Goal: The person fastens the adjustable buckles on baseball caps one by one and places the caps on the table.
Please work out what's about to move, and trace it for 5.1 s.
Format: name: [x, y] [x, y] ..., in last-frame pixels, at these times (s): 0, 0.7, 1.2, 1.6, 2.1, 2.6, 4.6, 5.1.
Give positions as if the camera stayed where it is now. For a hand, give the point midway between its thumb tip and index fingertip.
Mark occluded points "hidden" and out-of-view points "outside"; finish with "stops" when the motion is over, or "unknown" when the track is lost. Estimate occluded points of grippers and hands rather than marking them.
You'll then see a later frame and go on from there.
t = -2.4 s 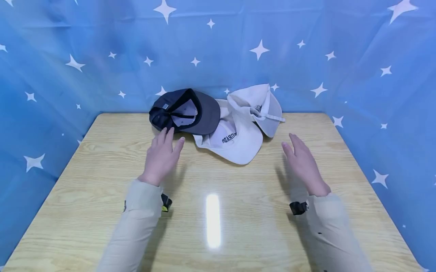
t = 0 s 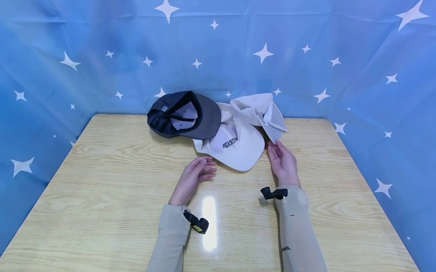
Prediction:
white baseball cap with metal buckle: [262, 114] [268, 116] [277, 114] [244, 113] [219, 129] [210, 137] [210, 146] [216, 144]
right hand: [283, 140] [285, 140] [278, 139] [259, 145] [244, 158] [239, 160] [247, 143] [248, 141]

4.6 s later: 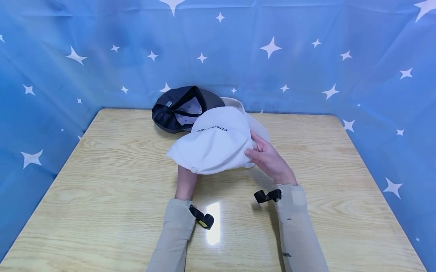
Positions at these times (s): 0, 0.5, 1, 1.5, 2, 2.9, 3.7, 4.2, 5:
white baseball cap with metal buckle: [215, 142] [220, 140] [221, 145] [227, 143] [227, 144] [221, 145] [227, 139] stops
right hand: [252, 140] [253, 138] [255, 137] [261, 135] [263, 133] [241, 166] [253, 144] [251, 147] [251, 150]

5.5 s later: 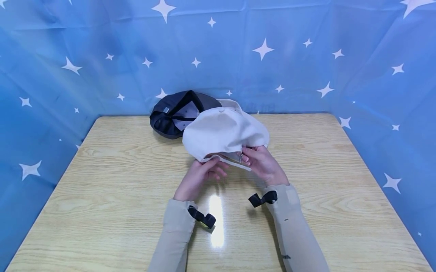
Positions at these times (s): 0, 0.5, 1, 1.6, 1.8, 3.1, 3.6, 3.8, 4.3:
left hand: [226, 161] [229, 159] [230, 159] [225, 157] [223, 155] [242, 168] [255, 197] [250, 195] [242, 174]
right hand: [248, 149] [240, 154] [237, 155] [249, 150] [247, 148] stops

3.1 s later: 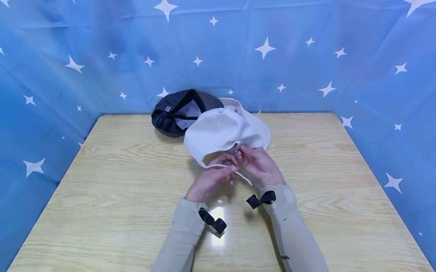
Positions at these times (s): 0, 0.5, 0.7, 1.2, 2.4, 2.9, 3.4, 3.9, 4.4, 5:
left hand: [243, 167] [255, 196] [251, 194] [243, 173] [230, 152] [230, 153] [233, 153] [230, 153] stops
right hand: [246, 147] [246, 147] [246, 147] [246, 148] [241, 147] [241, 147] [237, 150] [241, 148] [242, 147] [240, 150]

